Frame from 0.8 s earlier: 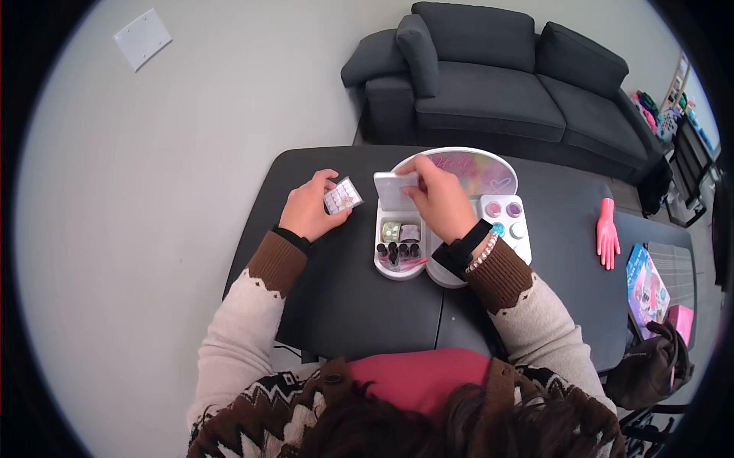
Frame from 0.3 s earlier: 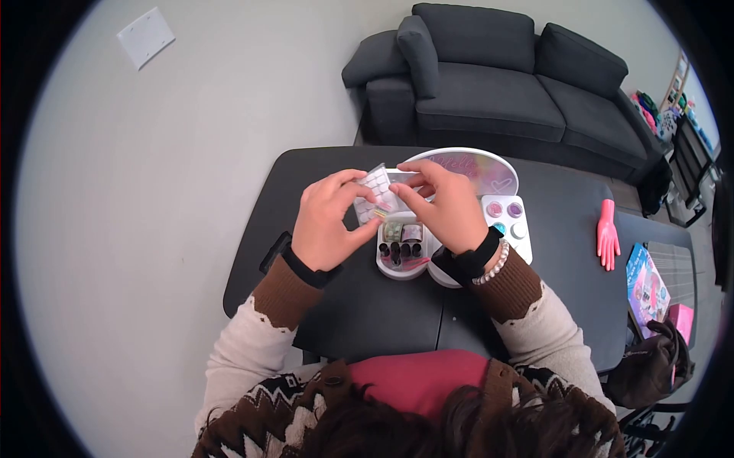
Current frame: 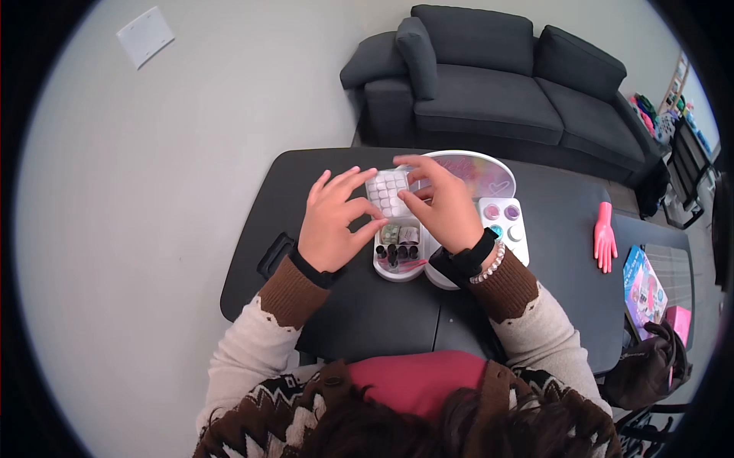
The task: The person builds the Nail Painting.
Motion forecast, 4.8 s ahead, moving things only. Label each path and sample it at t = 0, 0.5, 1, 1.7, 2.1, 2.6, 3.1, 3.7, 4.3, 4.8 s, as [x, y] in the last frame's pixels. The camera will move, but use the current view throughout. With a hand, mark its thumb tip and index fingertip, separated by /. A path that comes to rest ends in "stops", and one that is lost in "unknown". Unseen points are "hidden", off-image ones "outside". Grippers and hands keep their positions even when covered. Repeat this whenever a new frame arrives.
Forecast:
square white nail sticker packet: [389, 192] [392, 201] [396, 203] [398, 204] [398, 204] hidden hidden hidden hidden hidden
narrow pastel nail sticker sheet: hidden hidden hidden [368, 197] [347, 188] [409, 181] [403, 204] [399, 205] [404, 203] [404, 203]
left hand: [377, 218]/[372, 211] [375, 207]/[372, 196] [371, 179]/[373, 166] [364, 201]/[360, 191] [342, 206]/[335, 195] [398, 206]/[389, 198] [388, 208]/[385, 200] [386, 204]/[392, 204] [380, 210]/[376, 200] [378, 220]/[377, 195]
right hand: [402, 192]/[401, 160] [408, 198]/[411, 197] [419, 207]/[418, 202] [423, 204]/[425, 204] [428, 189]/[431, 189] [419, 186]/[410, 178] [421, 204]/[417, 204] [411, 220]/[404, 200] [587, 181]/[593, 159] [588, 239]/[607, 219]

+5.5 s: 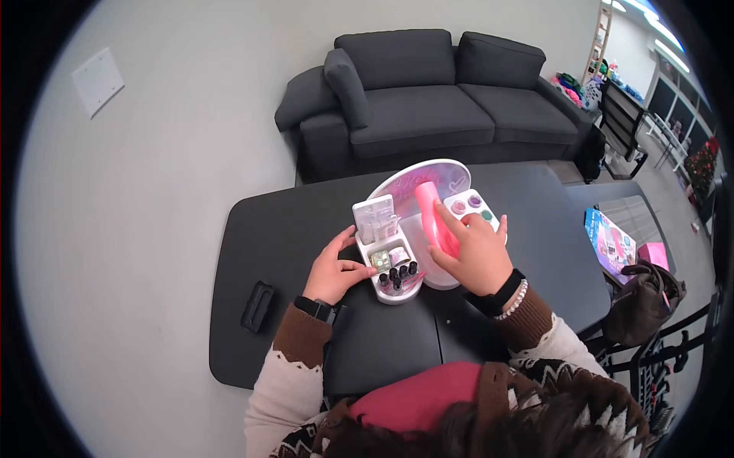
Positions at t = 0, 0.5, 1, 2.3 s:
pink plastic practice hand: [437, 226] [436, 227] [431, 231] [433, 240]
left hand: [371, 268]/[350, 224] [372, 268]/[350, 222] [372, 265]/[351, 222] [317, 247]/[329, 271]
right hand: [435, 250]/[441, 202] [437, 251]/[441, 208] [430, 254]/[438, 214] [528, 218]/[519, 240]

